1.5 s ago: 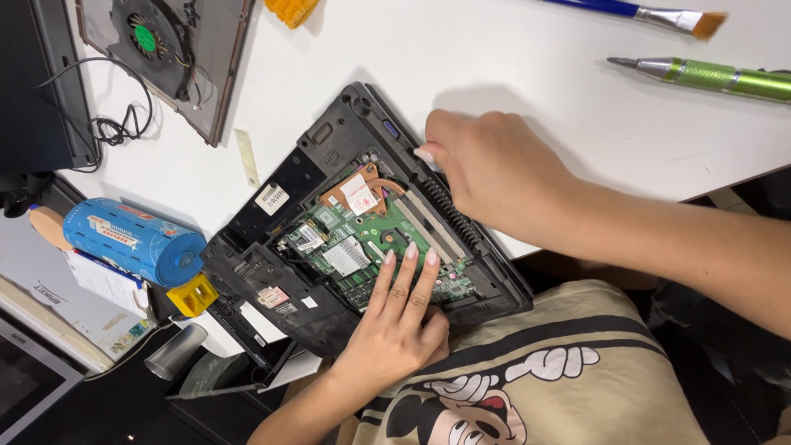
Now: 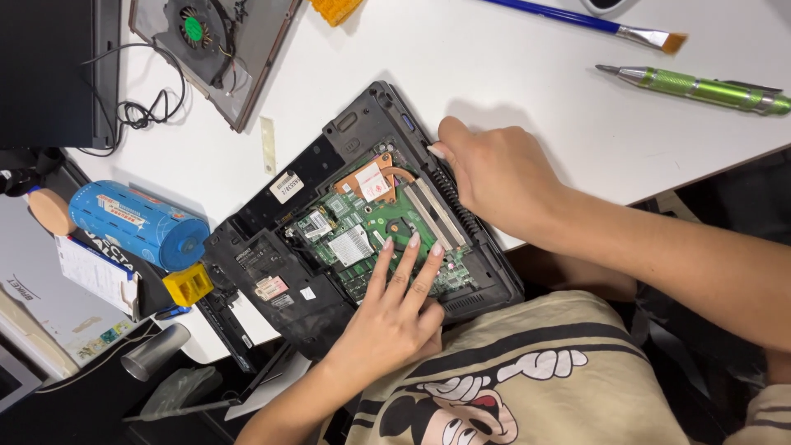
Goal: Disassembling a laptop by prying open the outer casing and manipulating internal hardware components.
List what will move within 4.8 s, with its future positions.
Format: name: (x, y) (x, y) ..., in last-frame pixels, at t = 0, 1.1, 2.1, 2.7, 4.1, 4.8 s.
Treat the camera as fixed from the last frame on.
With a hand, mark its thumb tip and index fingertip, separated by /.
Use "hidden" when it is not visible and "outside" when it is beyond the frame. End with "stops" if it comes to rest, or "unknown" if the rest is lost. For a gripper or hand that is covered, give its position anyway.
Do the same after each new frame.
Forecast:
black laptop with exposed motherboard: (352, 232) (328, 249) (311, 266) (302, 266) (315, 246) (312, 246)
left hand: (448, 304)/(420, 316) (435, 320)/(418, 300) (339, 341)/(266, 327) (326, 341)/(269, 328) (327, 330)/(279, 318) (319, 340)/(281, 326)
right hand: (445, 146)/(460, 159) (557, 169)/(592, 192) (448, 306)/(429, 301) (449, 314)/(427, 301) (462, 309)/(489, 282) (463, 311)/(489, 294)

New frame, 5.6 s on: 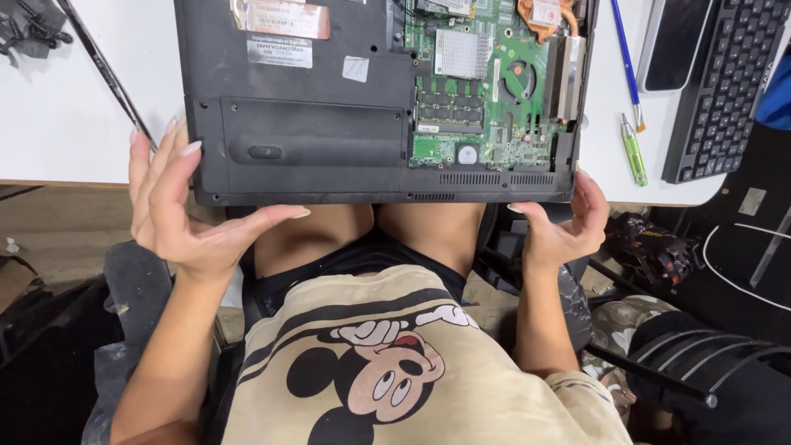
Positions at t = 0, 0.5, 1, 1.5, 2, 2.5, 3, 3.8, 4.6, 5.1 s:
left hand: (309, 208)/(195, 154) (308, 208)/(203, 160) (307, 200)/(218, 150) (423, 209)/(417, 173) (447, 202)/(450, 164) (468, 206)/(455, 172) (476, 205)/(453, 175) (472, 195)/(451, 186) (467, 205)/(454, 175) (466, 206)/(457, 173)
right hand: (513, 201)/(583, 179) (504, 205)/(575, 179) (506, 201)/(568, 186) (510, 191)/(569, 185) (498, 198)/(568, 184) (503, 206)/(572, 192) (470, 226)/(494, 208) (525, 213)/(548, 194) (531, 159)/(569, 193) (527, 157)/(565, 190)

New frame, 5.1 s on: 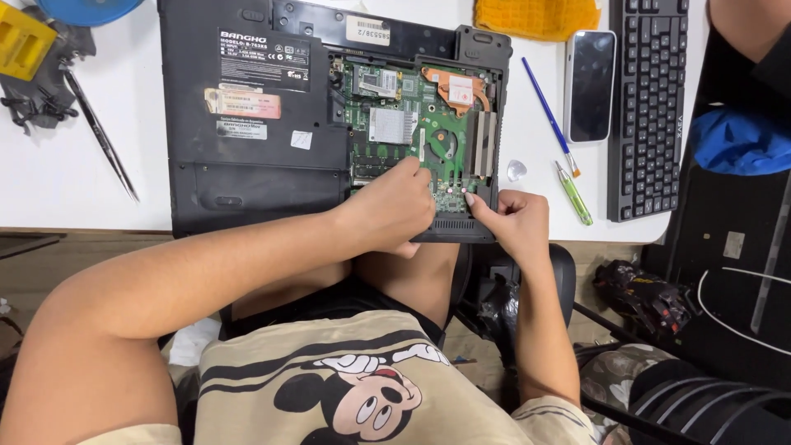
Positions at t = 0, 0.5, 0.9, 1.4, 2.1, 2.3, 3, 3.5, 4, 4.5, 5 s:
black laptop with exposed motherboard: (339, 124) (340, 122) (339, 123) (340, 126) (313, 142) (322, 145) (303, 129) (298, 118) (288, 123) (248, 138) (183, 171)
left hand: (414, 241)/(403, 212) (416, 239)/(403, 210) (362, 256)/(359, 211) (334, 259)/(310, 261) (232, 228)/(247, 242) (247, 226)/(253, 236) (230, 239)/(238, 242) (252, 222)/(132, 172) (256, 228)/(138, 197) (248, 237)/(138, 199) (233, 228)/(130, 228)
right hand: (470, 197)/(506, 226) (471, 196)/(504, 225) (473, 198)/(505, 224) (387, 242)/(393, 206) (367, 245)/(397, 208) (380, 244)/(420, 210) (385, 243)/(421, 209) (389, 241)/(424, 207) (390, 237)/(427, 210) (323, 247)/(356, 212) (195, 258)/(117, 200)

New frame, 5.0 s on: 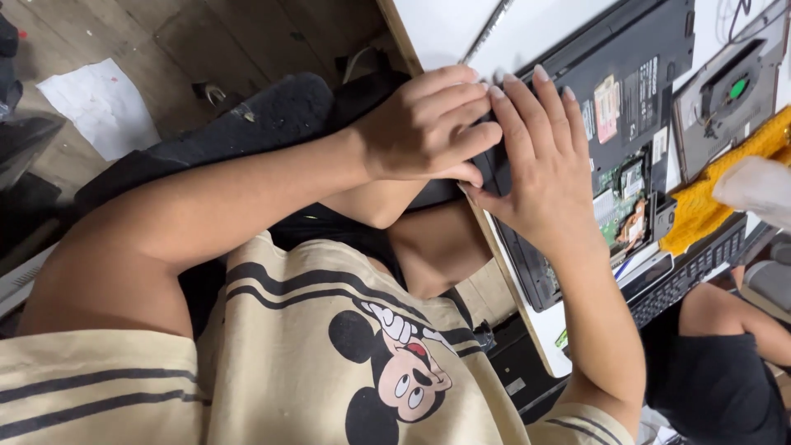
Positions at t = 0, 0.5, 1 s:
black laptop with exposed motherboard: (596, 161) (592, 153) (624, 160)
left hand: (494, 184)/(486, 125) (470, 160)/(488, 111) (477, 152)/(491, 105)
right hand: (458, 178)/(496, 92) (464, 171)/(490, 86) (471, 166)/(506, 91)

